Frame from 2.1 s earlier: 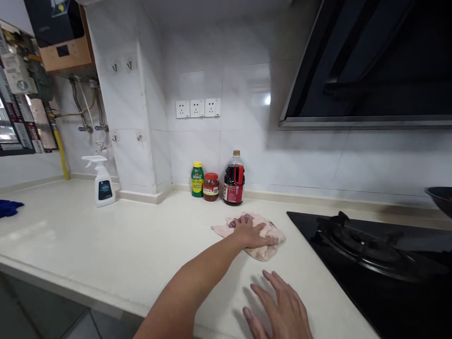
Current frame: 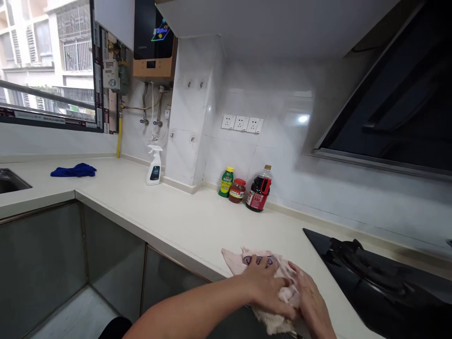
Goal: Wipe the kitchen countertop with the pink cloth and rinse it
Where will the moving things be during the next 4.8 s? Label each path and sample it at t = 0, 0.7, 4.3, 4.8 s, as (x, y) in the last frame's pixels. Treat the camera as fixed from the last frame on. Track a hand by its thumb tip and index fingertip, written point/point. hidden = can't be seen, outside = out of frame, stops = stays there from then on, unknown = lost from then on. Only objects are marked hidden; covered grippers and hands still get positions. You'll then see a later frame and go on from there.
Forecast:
pink cloth: (267, 282) (176, 242) (124, 218) (182, 249)
left hand: (300, 324)/(294, 285) (179, 266)/(185, 235) (116, 228)/(125, 213) (173, 258)/(182, 245)
right hand: (300, 274)/(289, 265) (287, 275)/(280, 273) unknown

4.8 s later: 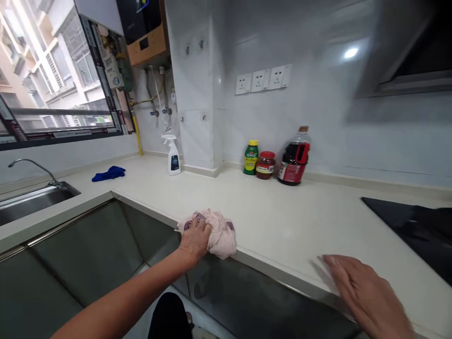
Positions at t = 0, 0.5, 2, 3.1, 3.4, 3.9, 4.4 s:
pink cloth: (210, 234) (302, 268) (374, 310) (232, 242) (282, 266) outside outside
left hand: (203, 243)/(210, 230) (303, 287)/(327, 276) (217, 215)/(215, 213) stops
right hand: (331, 272)/(323, 265) (289, 271)/(284, 250) (332, 304)/(340, 288) (211, 237)/(212, 233) (264, 265)/(260, 253) outside/(450, 323) outside

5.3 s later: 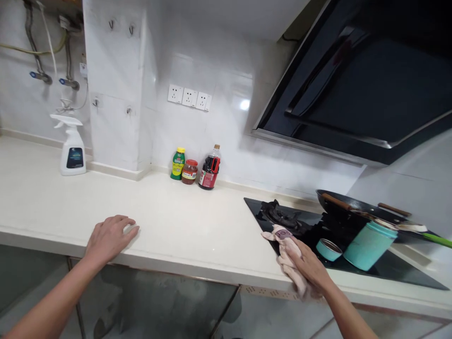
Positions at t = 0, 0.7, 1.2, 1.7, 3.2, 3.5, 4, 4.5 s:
pink cloth: (291, 258) (254, 252) (226, 223) (206, 204) (218, 219) (186, 242) (237, 215) (242, 210)
right hand: (289, 245)/(288, 238) (247, 244)/(249, 234) unknown

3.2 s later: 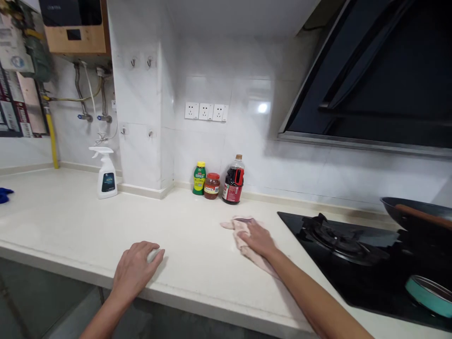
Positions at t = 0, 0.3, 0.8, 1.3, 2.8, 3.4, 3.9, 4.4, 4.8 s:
pink cloth: (251, 241) (215, 274) (273, 235) (279, 229) hidden (242, 227) (200, 213) (161, 224) (159, 268)
left hand: (160, 251)/(159, 252) (159, 255)/(160, 254) (162, 254)/(159, 251) (160, 249)/(157, 250) (138, 244)/(139, 240) (138, 260)/(145, 245) (138, 260)/(145, 241) (130, 246)/(134, 230) (130, 244)/(134, 234)
right hand: (240, 232)/(243, 227) (205, 277)/(200, 255) (267, 224)/(266, 220) (271, 218)/(273, 216) unknown

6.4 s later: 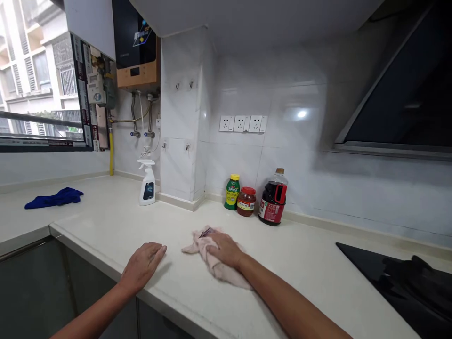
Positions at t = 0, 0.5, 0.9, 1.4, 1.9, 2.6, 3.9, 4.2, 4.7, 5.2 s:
pink cloth: (219, 256) (304, 265) outside (276, 270) (197, 232) (158, 229) (263, 289) (223, 248) (156, 274) (229, 300)
left hand: (164, 249)/(165, 252) (164, 247)/(163, 252) (163, 249)/(163, 254) (123, 251)/(129, 251) (115, 259)/(128, 253) (113, 264)/(119, 244) (149, 246)/(150, 238) (146, 244)/(146, 234) (135, 240)/(142, 235) (151, 316)/(164, 304)
right hand: (208, 249)/(204, 239) (293, 250)/(291, 245) (318, 338)/(311, 307) (263, 256)/(261, 252) (189, 221)/(190, 218) (146, 223)/(150, 221) (264, 301)/(257, 282) (214, 240)/(216, 231) (134, 268)/(141, 253) (215, 287)/(217, 272)

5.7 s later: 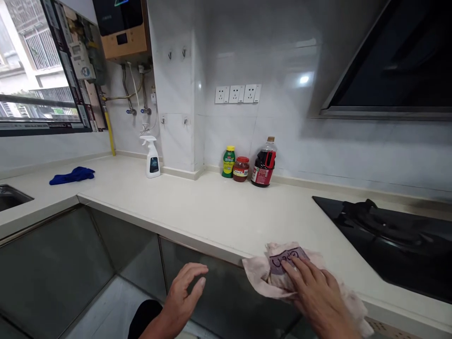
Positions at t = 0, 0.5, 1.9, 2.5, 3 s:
pink cloth: (300, 279) (223, 252) (299, 274) (198, 245) (176, 236)
left hand: (202, 278)/(208, 273) (210, 271)/(228, 248) (314, 285)/(313, 274) (202, 248)/(207, 239) (185, 242)/(188, 227)

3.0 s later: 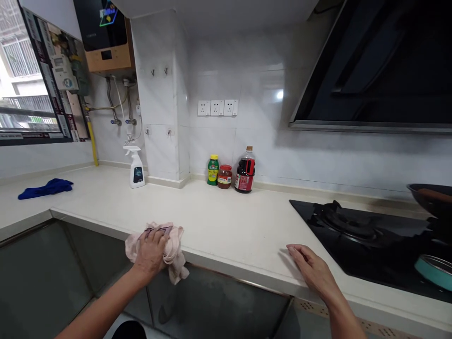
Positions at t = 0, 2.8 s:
pink cloth: (158, 248) (82, 224)
left hand: (167, 253)/(170, 238) (85, 227)/(88, 216)

